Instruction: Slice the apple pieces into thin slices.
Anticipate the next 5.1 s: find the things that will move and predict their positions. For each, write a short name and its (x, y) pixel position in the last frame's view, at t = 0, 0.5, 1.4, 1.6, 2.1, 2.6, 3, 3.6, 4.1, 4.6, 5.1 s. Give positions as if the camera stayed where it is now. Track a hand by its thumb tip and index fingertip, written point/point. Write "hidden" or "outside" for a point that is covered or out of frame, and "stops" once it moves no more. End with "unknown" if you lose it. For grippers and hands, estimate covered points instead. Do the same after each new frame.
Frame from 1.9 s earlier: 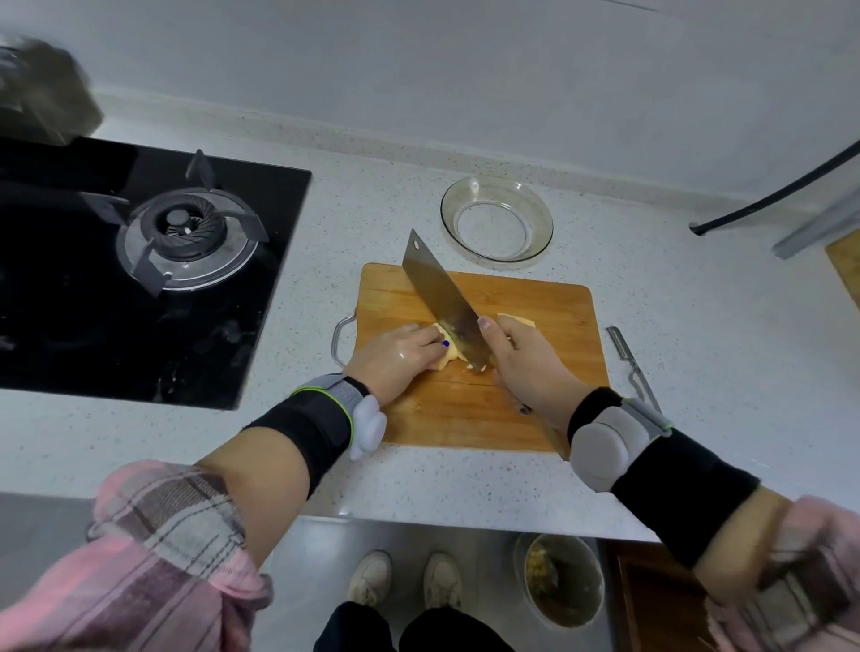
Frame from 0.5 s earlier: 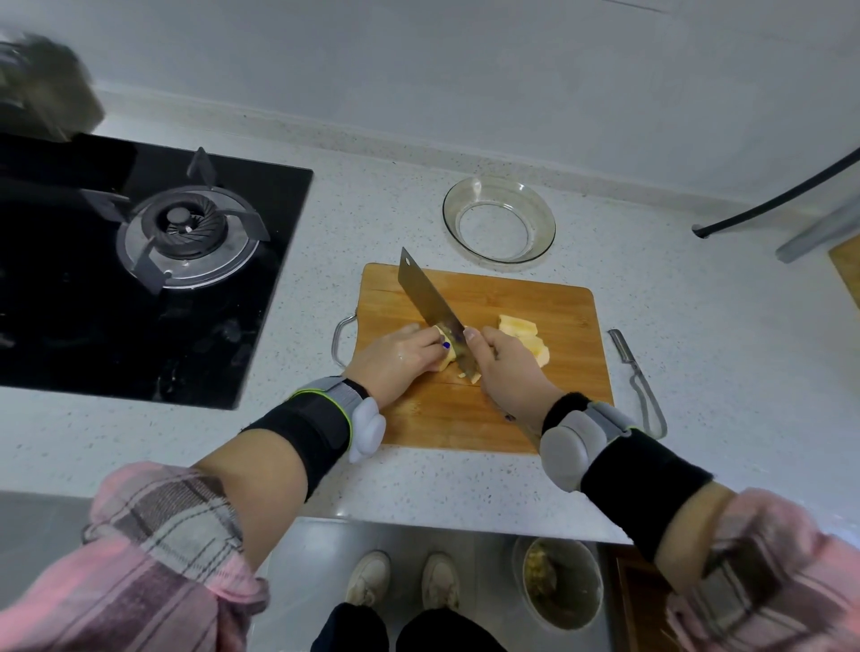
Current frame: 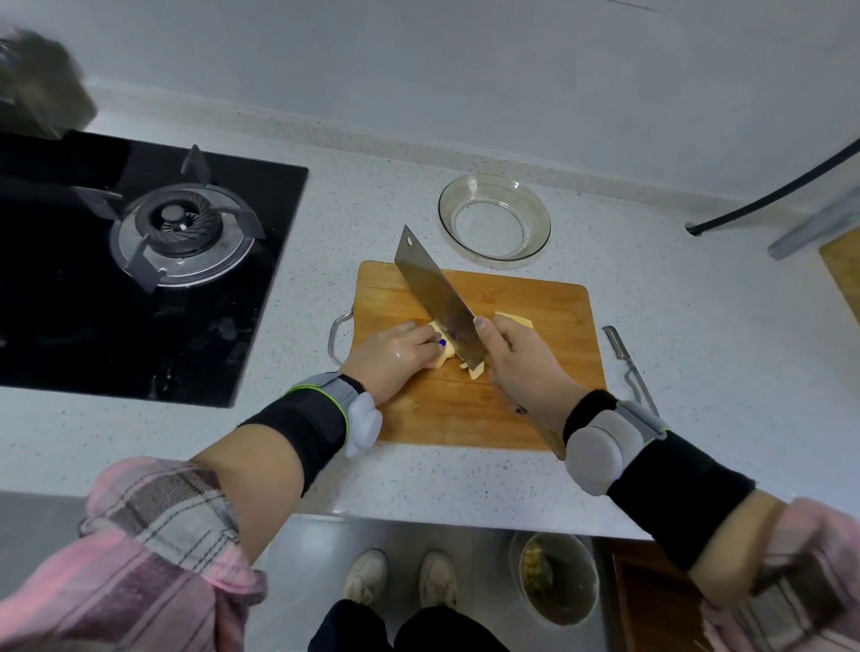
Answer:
cleaver with wooden handle: (449, 309) (441, 317) (449, 310) (446, 311) (436, 314) (446, 313) (444, 311) (430, 311) (444, 307) (443, 309) (436, 313)
right hand: (478, 315)/(482, 346) (464, 323)/(474, 357) (480, 317)/(480, 350) (475, 316)/(475, 348) (460, 318)/(466, 353) (473, 319)/(477, 352) (472, 318)/(471, 350) (453, 320)/(460, 354) (472, 317)/(471, 350) (472, 319)/(470, 349) (461, 319)/(464, 353)

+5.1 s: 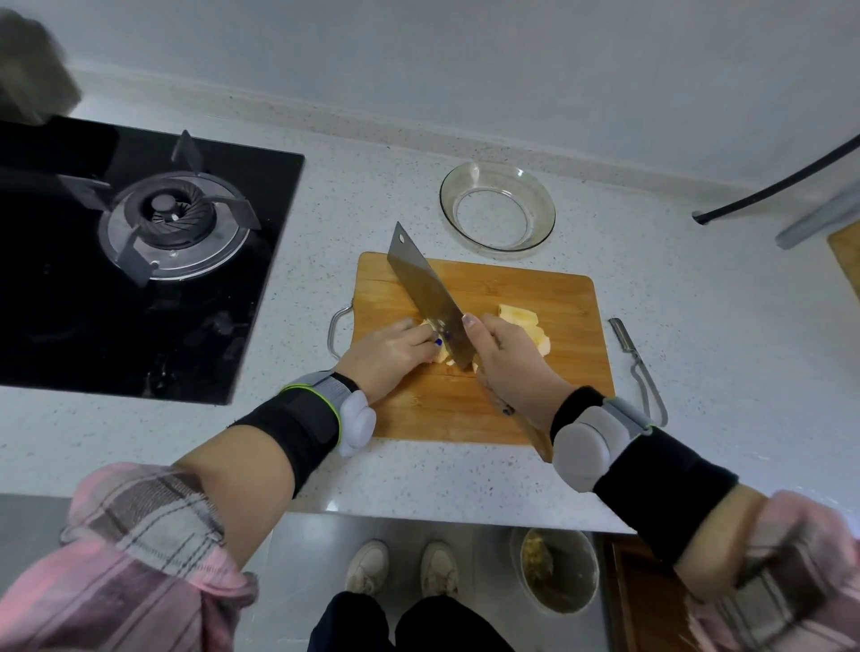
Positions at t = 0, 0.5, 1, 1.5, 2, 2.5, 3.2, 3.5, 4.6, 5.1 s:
right hand: (466, 313)/(469, 348) (472, 308)/(476, 343) (473, 312)/(475, 347) (473, 312)/(477, 347) (461, 316)/(457, 349) (474, 311)/(475, 346) (470, 314)/(465, 347) (454, 316)/(452, 349) (462, 307)/(463, 341) (463, 309)/(456, 337)

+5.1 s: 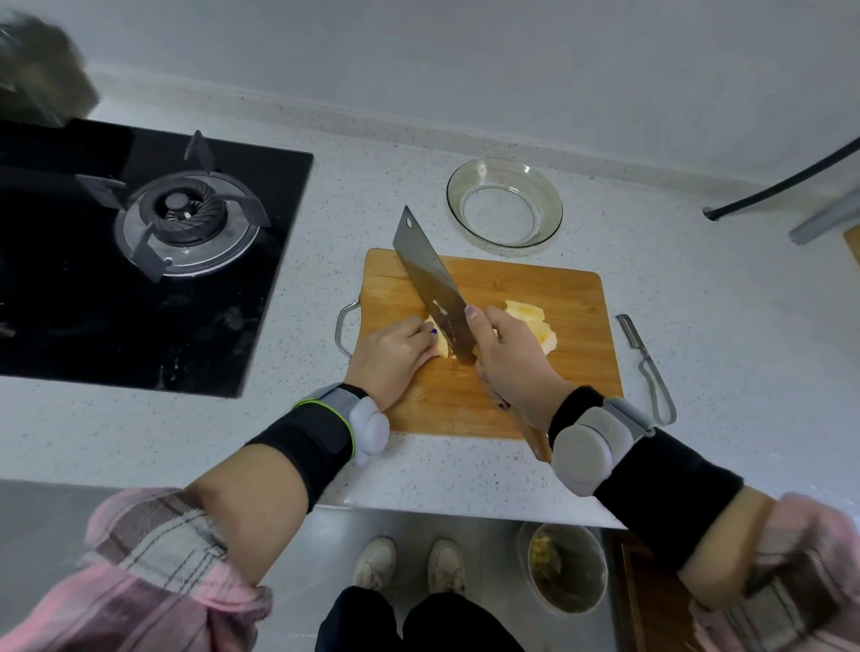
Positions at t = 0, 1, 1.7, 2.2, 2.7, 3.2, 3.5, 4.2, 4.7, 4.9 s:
right hand: (469, 303)/(461, 331) (463, 306)/(460, 341) (455, 306)/(452, 337) (461, 306)/(458, 339) (465, 303)/(462, 336) (465, 306)/(463, 338) (462, 308)/(460, 342) (450, 313)/(453, 347) (467, 310)/(467, 343) (464, 310)/(467, 343)

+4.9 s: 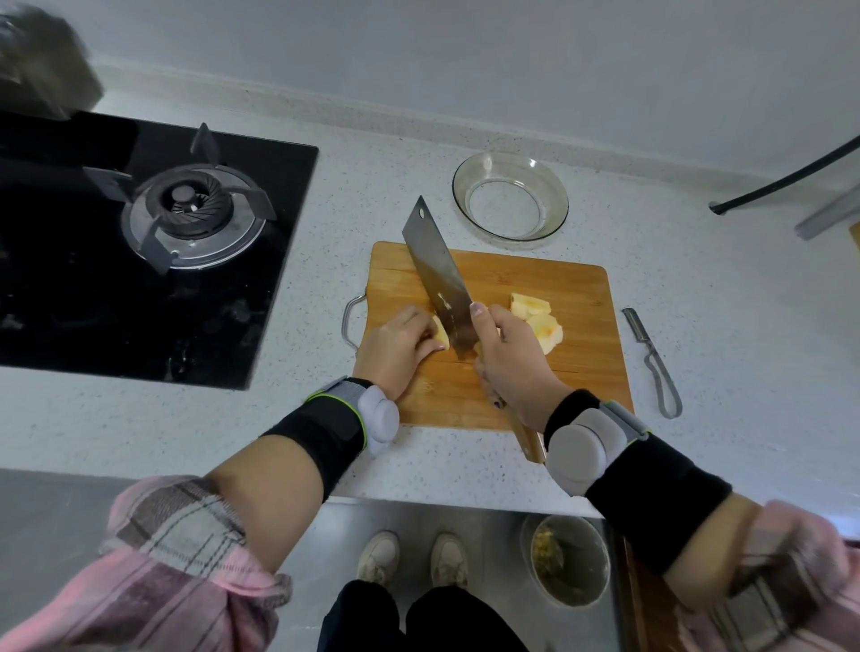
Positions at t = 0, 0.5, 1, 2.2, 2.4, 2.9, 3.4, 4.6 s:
cleaver with wooden handle: (447, 288) (444, 289) (437, 297) (442, 297) (471, 278) (542, 285) (519, 301) (522, 327)
thinly sliced apple piece: (441, 332) (441, 332) (441, 332) (441, 332) (441, 332) (484, 333) (485, 330) (499, 326)
left hand: (440, 340)/(428, 334) (439, 340)/(428, 336) (440, 338)/(429, 336) (437, 340)/(425, 343) (440, 342)/(429, 339) (453, 349)/(471, 290) (468, 327)/(425, 301) (493, 330)/(442, 288)
right hand: (472, 302)/(475, 335) (468, 303)/(465, 336) (461, 303)/(461, 337) (467, 303)/(475, 336) (505, 284)/(501, 318) (567, 291)/(556, 326) (535, 321)/(547, 345) (542, 340)/(532, 360)

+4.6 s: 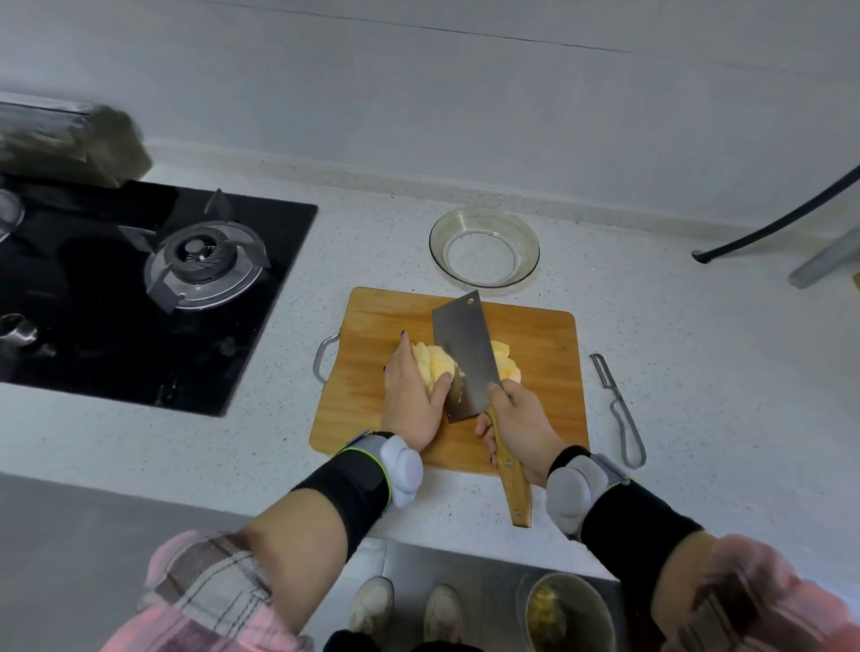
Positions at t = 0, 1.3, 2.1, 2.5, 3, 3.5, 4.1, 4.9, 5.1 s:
cleaver with wooden handle: (472, 368) (512, 225) (515, 226) (484, 235) (492, 254) (492, 244) (515, 204) (468, 235) (474, 249)
thinly sliced apple piece: (435, 366) (493, 228) (464, 253) stops
small apple end slice: hidden (400, 365) (400, 365) (399, 365) (393, 350) (427, 293) (465, 229) hidden hidden
thin apple sliver: hidden hidden hidden hidden hidden hidden (533, 231) (507, 244) (507, 245)
left hand: (446, 370)/(401, 329) (505, 228)/(491, 188) (460, 267)/(461, 265) (404, 380)/(406, 358) (389, 358)/(407, 336) (405, 345)/(399, 339) (466, 235)/(462, 226) (480, 239)/(500, 252) (482, 243)/(497, 247)
right hand: (489, 382)/(481, 400) (524, 237)/(517, 251) (545, 227)/(524, 250) (509, 235)/(488, 266) (518, 255)/(498, 277) (520, 245)/(505, 275) (525, 241)/(552, 250) (488, 271)/(521, 254) (487, 279)/(516, 263)

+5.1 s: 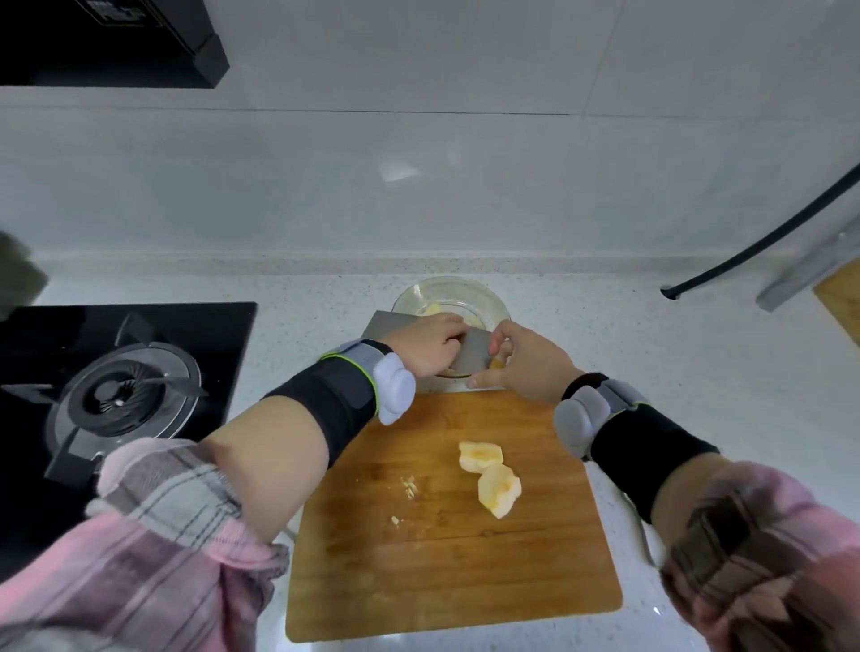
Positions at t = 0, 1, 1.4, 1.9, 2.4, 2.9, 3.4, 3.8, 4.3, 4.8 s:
cleaver with wooden handle: (443, 345) (515, 354) (527, 394) (546, 424) (541, 472) (546, 471) (532, 475) (533, 469) (536, 475) (525, 478)
oblong peeled apple wedge: (480, 456) (475, 461) (439, 446) (435, 455) stops
left hand: (451, 338)/(467, 334) (464, 471)/(504, 447) (493, 515)/(513, 447) (523, 526)/(495, 447) (532, 514)/(499, 466) (534, 516)/(501, 486) stops
right hand: (465, 381)/(492, 354) (540, 384)/(561, 392) (556, 429)/(576, 434) (579, 459)/(594, 464) (571, 489)/(571, 500) (579, 487)/(580, 500) (558, 494)/(570, 527) (560, 485)/(570, 517) (568, 492)/(575, 523) (550, 490)/(568, 523)

